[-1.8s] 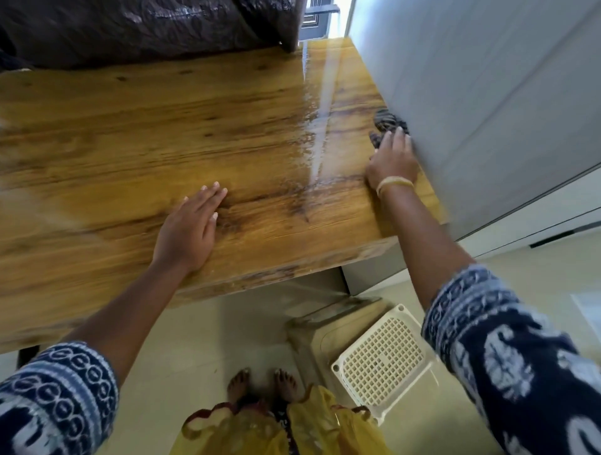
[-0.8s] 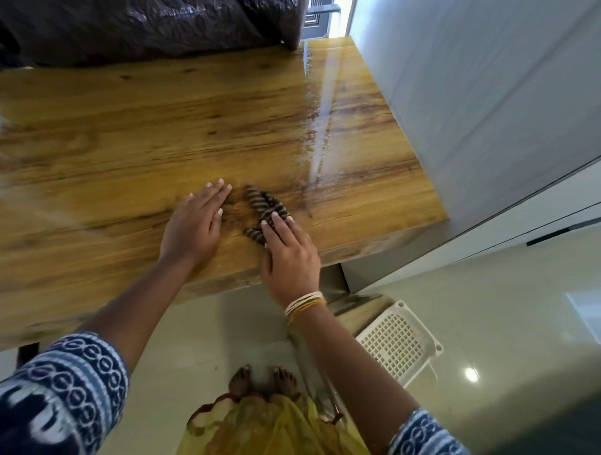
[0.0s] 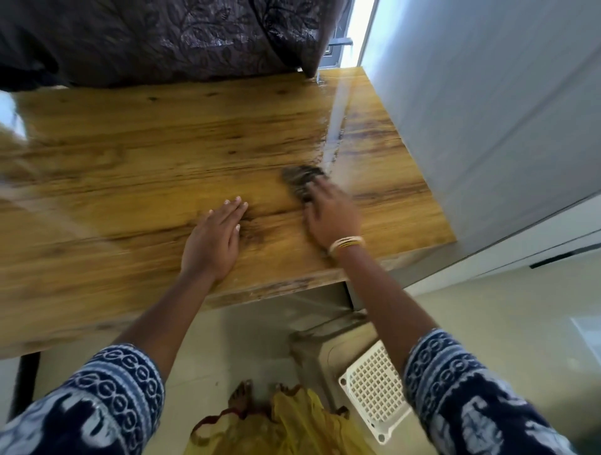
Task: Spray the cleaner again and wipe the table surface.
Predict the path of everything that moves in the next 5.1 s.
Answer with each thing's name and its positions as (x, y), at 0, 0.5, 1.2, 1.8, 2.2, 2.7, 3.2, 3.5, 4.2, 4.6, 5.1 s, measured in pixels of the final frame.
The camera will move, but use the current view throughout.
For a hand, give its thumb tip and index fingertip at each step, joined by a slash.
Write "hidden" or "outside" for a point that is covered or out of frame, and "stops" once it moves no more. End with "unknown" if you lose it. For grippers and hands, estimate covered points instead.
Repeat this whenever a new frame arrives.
brown striped cloth: (306, 182) (383, 164) (333, 189) (135, 225) (306, 198) (407, 180) (366, 199) (247, 217) outside outside outside
left hand: (234, 226)/(241, 204) (232, 225)/(238, 202) (83, 277)/(77, 251) (77, 281)/(71, 256) (127, 277)/(123, 254) (161, 275)/(157, 251) (165, 276)/(158, 252) (112, 302)/(98, 270) outside outside outside
right hand: (320, 203)/(322, 183) (362, 179)/(381, 167) (315, 212)/(331, 198) (142, 255)/(151, 230) (317, 219)/(321, 201) (408, 205)/(409, 187) (343, 218)/(361, 200) (231, 244)/(249, 221) outside outside outside

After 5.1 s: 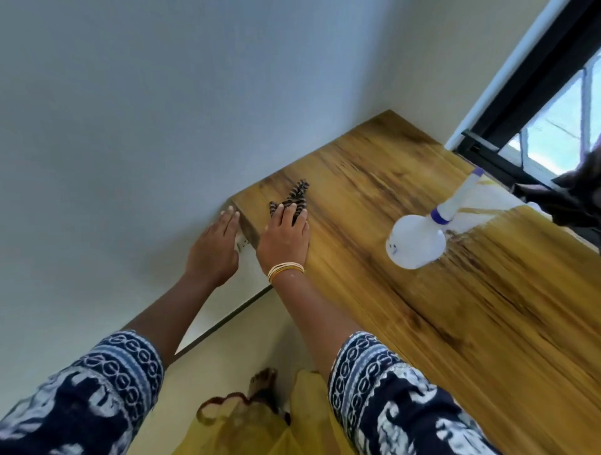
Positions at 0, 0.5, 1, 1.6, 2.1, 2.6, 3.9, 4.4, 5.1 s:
brown striped cloth: (291, 203) (245, 197) (351, 273) (476, 291) (504, 208) (445, 184) (498, 218) (518, 225) outside
left hand: (229, 248)/(231, 215) (210, 246)/(220, 217) (312, 250)/(312, 234) (369, 254)/(370, 241) (399, 196)/(404, 185) (432, 166)/(438, 158) (434, 164)/(441, 153) (491, 198)/(502, 193) outside
right hand: (267, 232)/(285, 210) (246, 225)/(240, 215) (356, 300)/(350, 287) (470, 312)/(471, 299) (506, 206)/(512, 200) (459, 154)/(466, 163) (523, 195)/(516, 204) (533, 202)/(526, 211) outside

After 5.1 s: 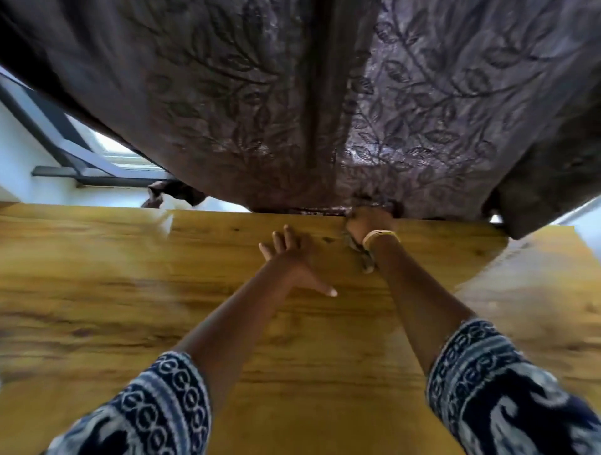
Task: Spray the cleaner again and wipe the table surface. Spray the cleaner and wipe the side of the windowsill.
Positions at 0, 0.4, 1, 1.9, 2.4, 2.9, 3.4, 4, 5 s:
brown striped cloth: (359, 242) (446, 242) (451, 232) (483, 253) (554, 233) (449, 242) (283, 258) (105, 393) (26, 354)
left hand: (336, 297)/(312, 233) (449, 302)/(418, 232) (468, 304)/(438, 233) (469, 306)/(432, 231) (467, 304)/(436, 229) (368, 305)/(348, 246) (229, 369)/(204, 306) outside/(47, 437) outside
right hand: (350, 215)/(353, 219) (436, 212)/(432, 215) (465, 208)/(463, 212) (466, 226)/(462, 229) (544, 248)/(552, 237) (439, 250)/(440, 234) (267, 284)/(268, 254) (107, 417)/(98, 388) outside

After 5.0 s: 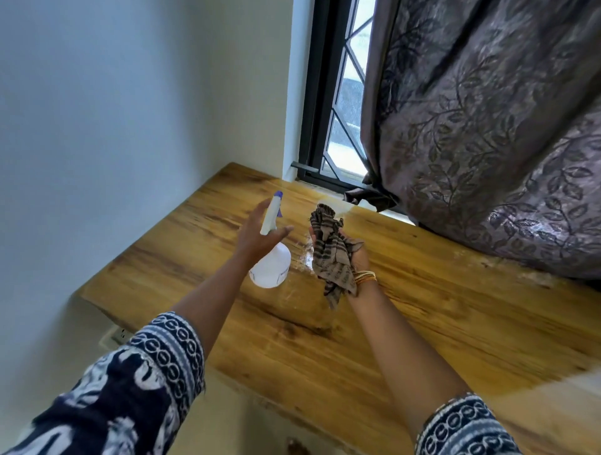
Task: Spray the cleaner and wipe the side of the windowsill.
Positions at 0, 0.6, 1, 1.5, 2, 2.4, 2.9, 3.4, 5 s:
brown striped cloth: (332, 253) (332, 239) (320, 247) (312, 254) (305, 250) (295, 240) (286, 238) (257, 300) (203, 358)
white spray bottle with blue trigger: (269, 251) (259, 285) (243, 293) (238, 299) (231, 299) (234, 256) (225, 241) stops
left hand: (287, 228)/(279, 209) (296, 258)/(304, 255) (285, 267)/(282, 265) (284, 262)/(275, 272) (271, 260)/(268, 265) (250, 219)/(256, 210) (244, 218)/(240, 210) (161, 277)/(159, 264) (119, 328)/(115, 307)
right hand: (336, 227)/(316, 227) (332, 216)/(318, 214) (318, 221)/(307, 219) (309, 228)/(299, 230) (302, 224)/(292, 223) (292, 215)/(281, 211) (285, 214)/(272, 211) (262, 277)/(252, 273) (191, 356)/(191, 338)

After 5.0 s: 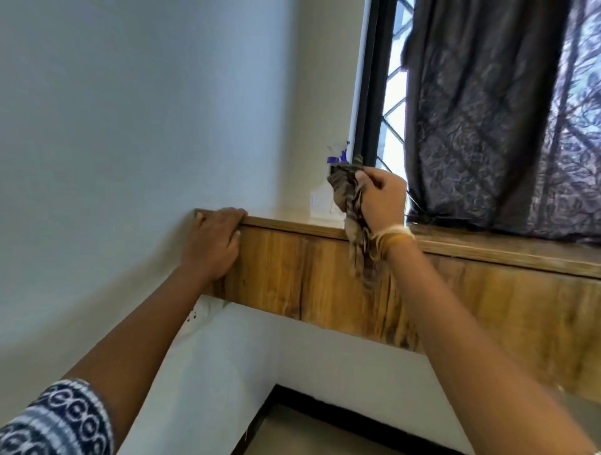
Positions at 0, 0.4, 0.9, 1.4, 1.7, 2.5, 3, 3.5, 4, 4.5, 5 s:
brown striped cloth: (353, 214) (285, 234) (241, 257) (230, 246) (227, 239) (253, 234) (321, 234) (360, 244) (406, 254) (455, 269) (419, 267)
left hand: (237, 232)/(241, 207) (197, 279)/(187, 229) (183, 289)/(179, 234) (180, 299)/(173, 233) (178, 302)/(174, 234) (201, 303)/(192, 232) (278, 249)/(280, 208) (293, 251)/(289, 213) (301, 255)/(288, 213) (371, 281)/(380, 226) (381, 279)/(379, 223)
right hand: (359, 173)/(355, 166) (285, 284)/(277, 253) (228, 283)/(214, 258) (211, 254)/(205, 227) (215, 242)/(208, 217) (262, 238)/(244, 210) (351, 245)/(332, 215) (387, 253)/(369, 223) (441, 261)/(418, 232) (488, 285)/(465, 257) (454, 287)/(438, 249)

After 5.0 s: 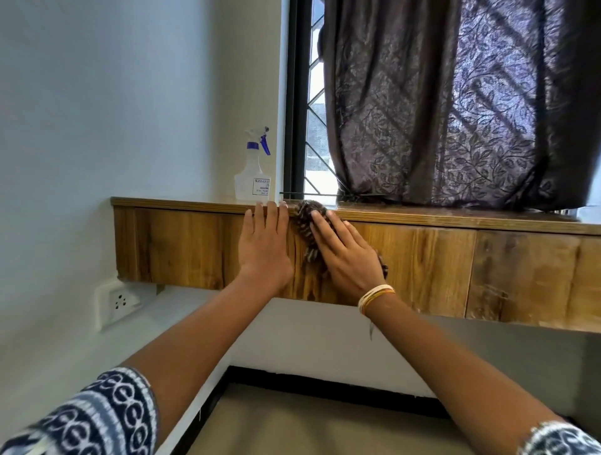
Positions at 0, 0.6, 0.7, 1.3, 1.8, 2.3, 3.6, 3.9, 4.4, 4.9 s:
brown striped cloth: (315, 231) (331, 241) (366, 234) (369, 236) (406, 225) outside outside (459, 286) (512, 278) (551, 277)
left hand: (288, 245)/(281, 197) (316, 239)/(306, 197) (319, 239)/(310, 198) (358, 217)/(352, 211) (371, 216)/(357, 213) (376, 218)/(364, 208) (461, 237)/(475, 207) (463, 237)/(472, 209) (466, 236)/(479, 208) (414, 288)/(412, 229)
right hand: (341, 244)/(328, 215) (356, 260)/(346, 230) (383, 254)/(378, 227) (378, 258)/(371, 226) (409, 241)/(420, 212) outside outside (469, 317)/(467, 278) (504, 313)/(507, 272) (553, 314)/(576, 269)

